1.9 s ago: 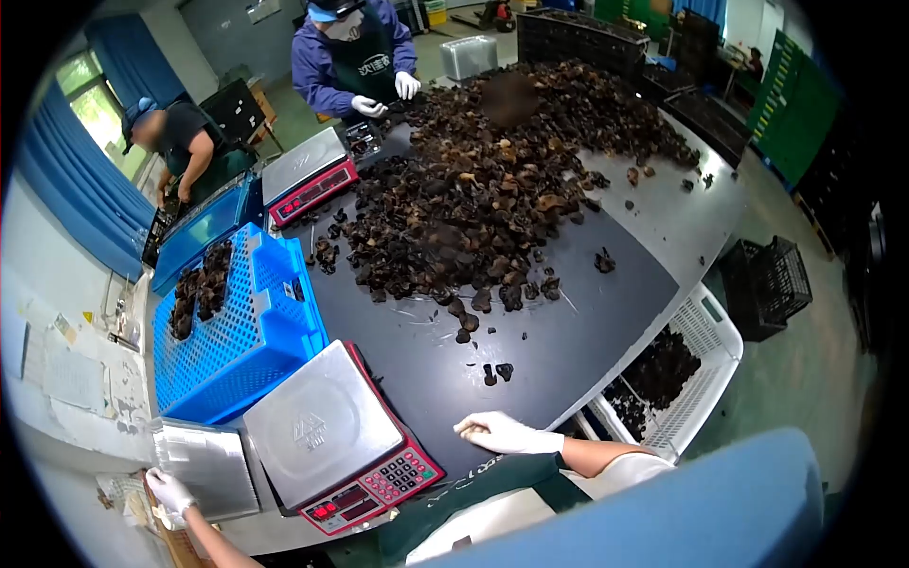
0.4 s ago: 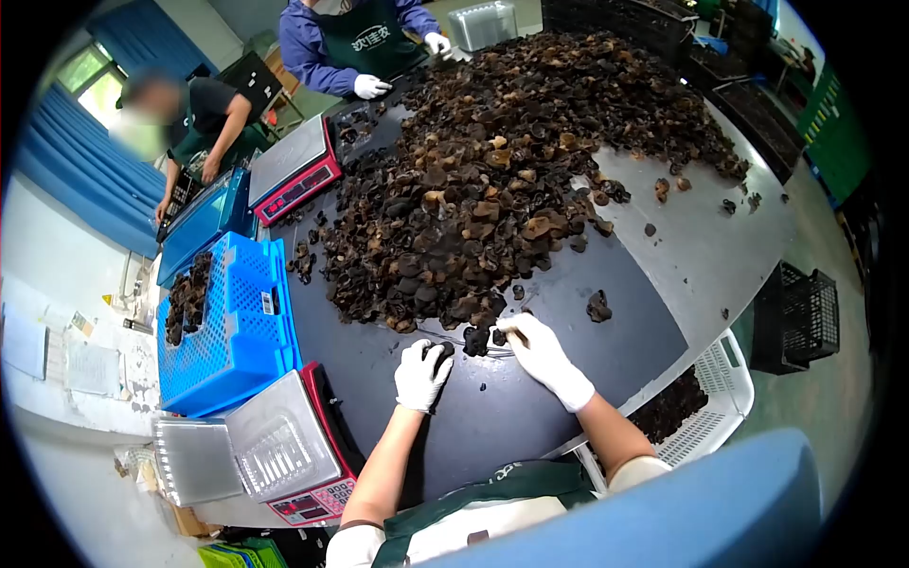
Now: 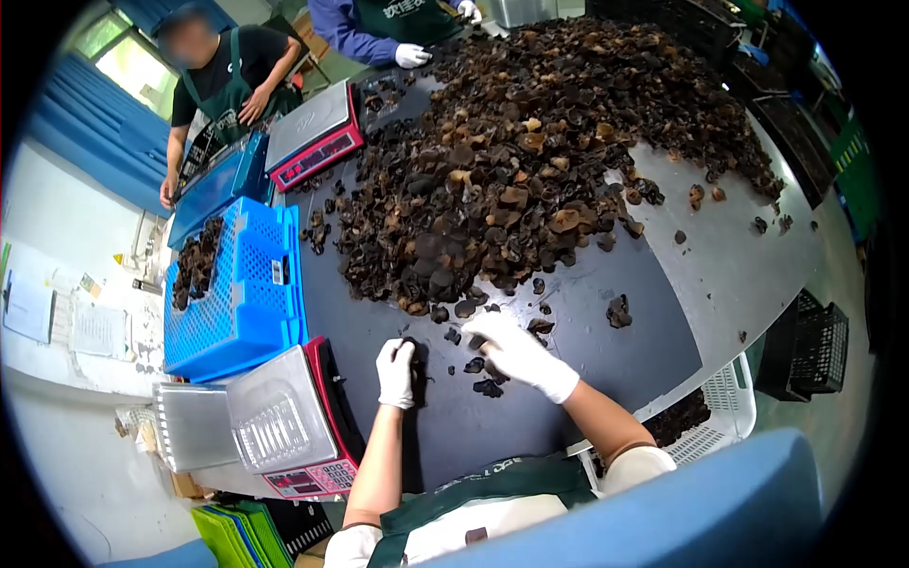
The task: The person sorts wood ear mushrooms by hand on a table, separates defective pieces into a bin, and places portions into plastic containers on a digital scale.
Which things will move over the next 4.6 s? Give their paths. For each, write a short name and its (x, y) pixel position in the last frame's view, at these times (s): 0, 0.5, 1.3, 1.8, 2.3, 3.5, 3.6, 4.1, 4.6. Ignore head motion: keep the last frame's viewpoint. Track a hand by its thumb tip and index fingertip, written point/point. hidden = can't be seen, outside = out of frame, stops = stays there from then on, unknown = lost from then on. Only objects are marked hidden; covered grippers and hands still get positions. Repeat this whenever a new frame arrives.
small handful of dark mushrooms: (415, 352) (456, 314) (422, 392) (226, 450) (265, 433) stops
small bunch of dark mushrooms: hidden hidden hidden hidden hidden (515, 336) (499, 351) (426, 345) (444, 351)
left hand: (409, 343)/(410, 348) (465, 317)/(458, 306) (436, 390)/(432, 383) (224, 438)/(219, 433) (244, 432)/(235, 418) (518, 332)/(516, 327) (500, 322)/(505, 331) (413, 313)/(423, 330) (451, 352)/(448, 343)
right hand: (487, 345)/(469, 332) (591, 315)/(563, 301) (526, 297)/(530, 290) (267, 448)/(265, 439) (311, 415)/(299, 398) (612, 319)/(626, 297) (620, 312)/(625, 304) (535, 293)/(539, 283) (533, 327)/(537, 320)

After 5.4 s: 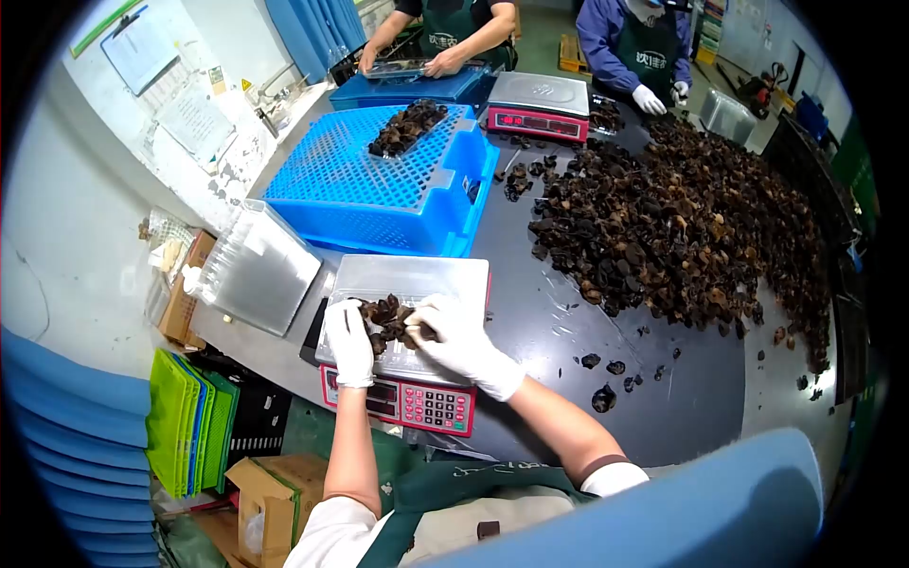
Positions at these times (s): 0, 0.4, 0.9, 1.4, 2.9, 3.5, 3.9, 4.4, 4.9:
dark mushroom scraps: (608, 383) (608, 383) (608, 383) (608, 383) (608, 383) (608, 383) (608, 383) (695, 427) (707, 483)
left hand: (352, 308)/(356, 303) (365, 328)/(359, 309) (570, 410)/(558, 356) (604, 335)/(604, 308) (562, 418)/(569, 404) (560, 439)/(553, 379) (620, 411)/(609, 349) (670, 429)/(689, 382) (686, 491)/(714, 461)
right hand: (415, 334)/(416, 323) (460, 331)/(467, 298) (604, 323)/(611, 304) (671, 344)/(661, 333) (507, 366)/(501, 359) (608, 343)/(614, 325) (661, 336)/(670, 327) (728, 426)/(730, 422) (735, 471)/(740, 463)

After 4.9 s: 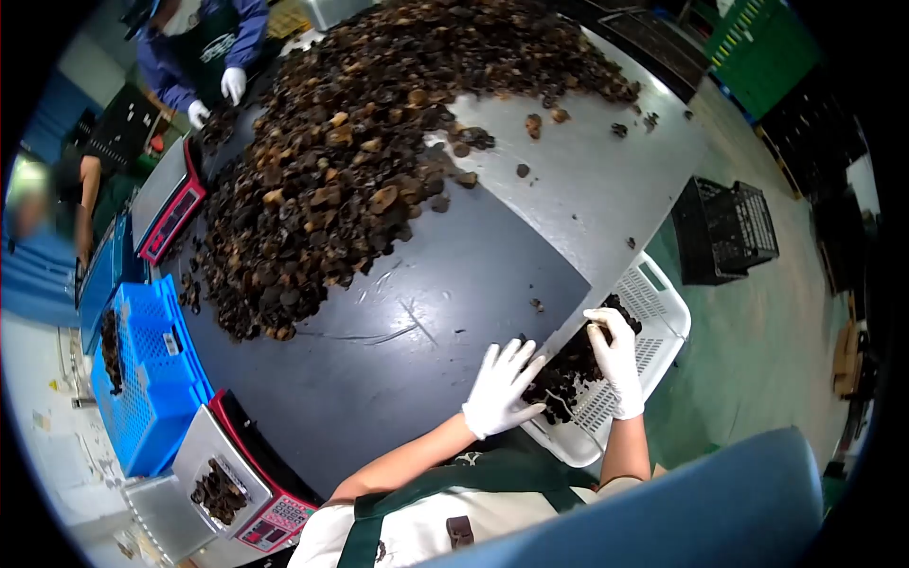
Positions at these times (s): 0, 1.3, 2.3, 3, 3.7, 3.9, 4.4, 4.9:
large handful of wood ear mushrooms: hidden hidden hidden (338, 329) (351, 386) (343, 397) (343, 397) (365, 381)
left hand: (540, 407)/(539, 357) (384, 335)/(377, 310) (259, 260)/(250, 242) (330, 342)/(315, 319) (342, 408)/(328, 404) (329, 441)/(318, 439) (336, 457)/(310, 451) (318, 361)/(308, 345)
right hand: (593, 327)/(590, 316) (578, 309)/(574, 304) (306, 213)/(299, 182) (354, 338)/(332, 309) (394, 434)/(374, 420) (363, 418)/(357, 418) (347, 314)/(342, 328) (360, 343)/(348, 328)

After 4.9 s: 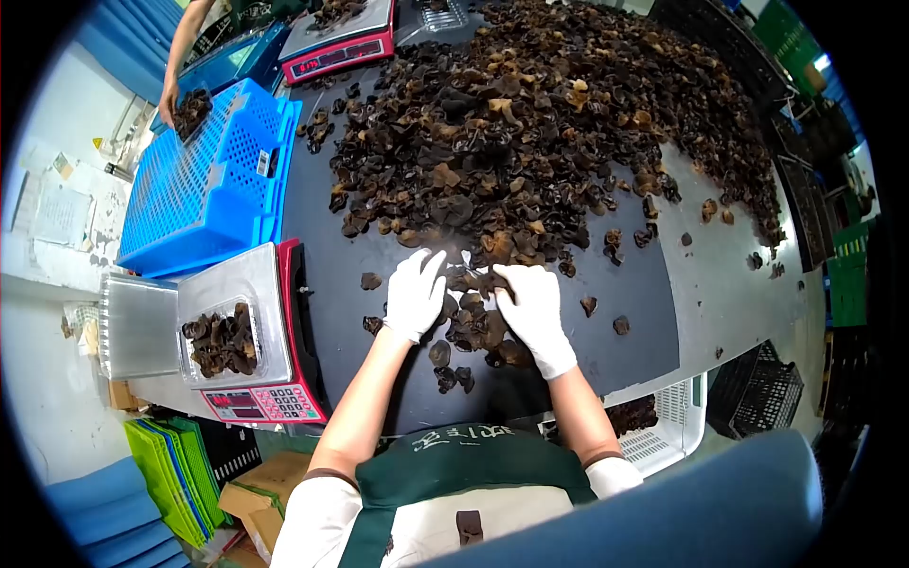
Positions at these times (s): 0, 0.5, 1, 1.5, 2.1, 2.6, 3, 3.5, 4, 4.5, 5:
large handful of wood ear mushrooms: (466, 324) (464, 329) (435, 330) (435, 330) (429, 344) (429, 348) (436, 355) (424, 362) (424, 360) (424, 363) (438, 381)
left hand: (441, 279)/(441, 257) (485, 332)/(486, 309) (383, 355)/(354, 317) (399, 355)/(390, 327) (380, 395)/(369, 370) (422, 334)/(423, 305) (389, 395)/(366, 350) (420, 394)/(392, 346) (398, 402)/(373, 358) (395, 379)/(394, 353) (421, 380)/(420, 340)
right hand: (502, 290)/(499, 268) (557, 341)/(562, 318) (526, 358)/(525, 342) (503, 421)/(494, 400) (451, 375)/(444, 342) (449, 376)/(446, 341) (487, 402)/(502, 354) (437, 409)/(433, 362) (539, 392)/(528, 389) (438, 382)/(439, 361) (461, 402)/(470, 374)

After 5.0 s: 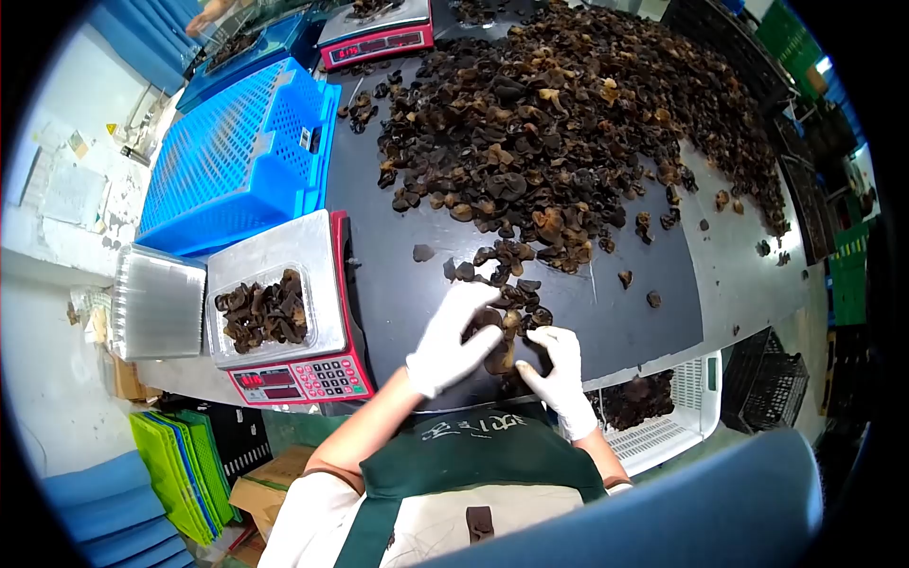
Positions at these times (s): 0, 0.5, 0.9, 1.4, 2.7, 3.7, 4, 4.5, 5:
clear plastic container: (264, 312) (264, 312) (264, 312) (264, 312) (264, 312) (264, 312) (266, 312) (223, 232) (201, 124)
large handful of wood ear mushrooms: (504, 341) (484, 319) (361, 324) (228, 327) (227, 321) (214, 326) (251, 316) (219, 233) (201, 124)
left hand: (493, 337)/(493, 297) (477, 337)/(471, 301) (350, 326)/(346, 301) (240, 336)/(219, 299) (254, 350)/(215, 297) (219, 351)/(187, 321) (216, 347)/(210, 328) (178, 291)/(175, 280) (183, 225)/(169, 212)
right hand: (521, 365)/(531, 335) (490, 343)/(481, 315) (369, 328)/(346, 306) (249, 349)/(222, 304) (399, 263)/(391, 244) (240, 305)/(228, 292) (314, 308)/(323, 284) (225, 198)/(230, 187) (230, 214)/(233, 200)

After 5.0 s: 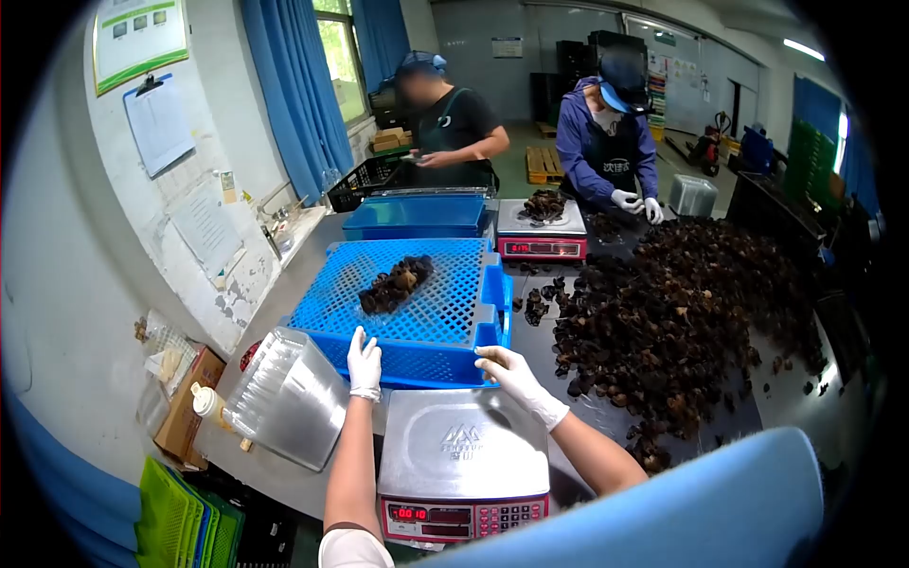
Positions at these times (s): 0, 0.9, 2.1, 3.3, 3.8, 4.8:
clump of brown mushroom pieces: hidden hidden hidden (729, 441) (795, 482) hidden
left hand: (378, 348)/(359, 328) (256, 381)/(256, 384) (486, 512)/(478, 497) (657, 431)/(662, 419) (669, 453)/(673, 443) (668, 431)/(675, 417)
right hand: (479, 364)/(475, 352) (701, 467)/(696, 460) (688, 418)/(697, 399) (733, 441)/(728, 436) (793, 478)/(794, 472) (683, 438)/(688, 423)

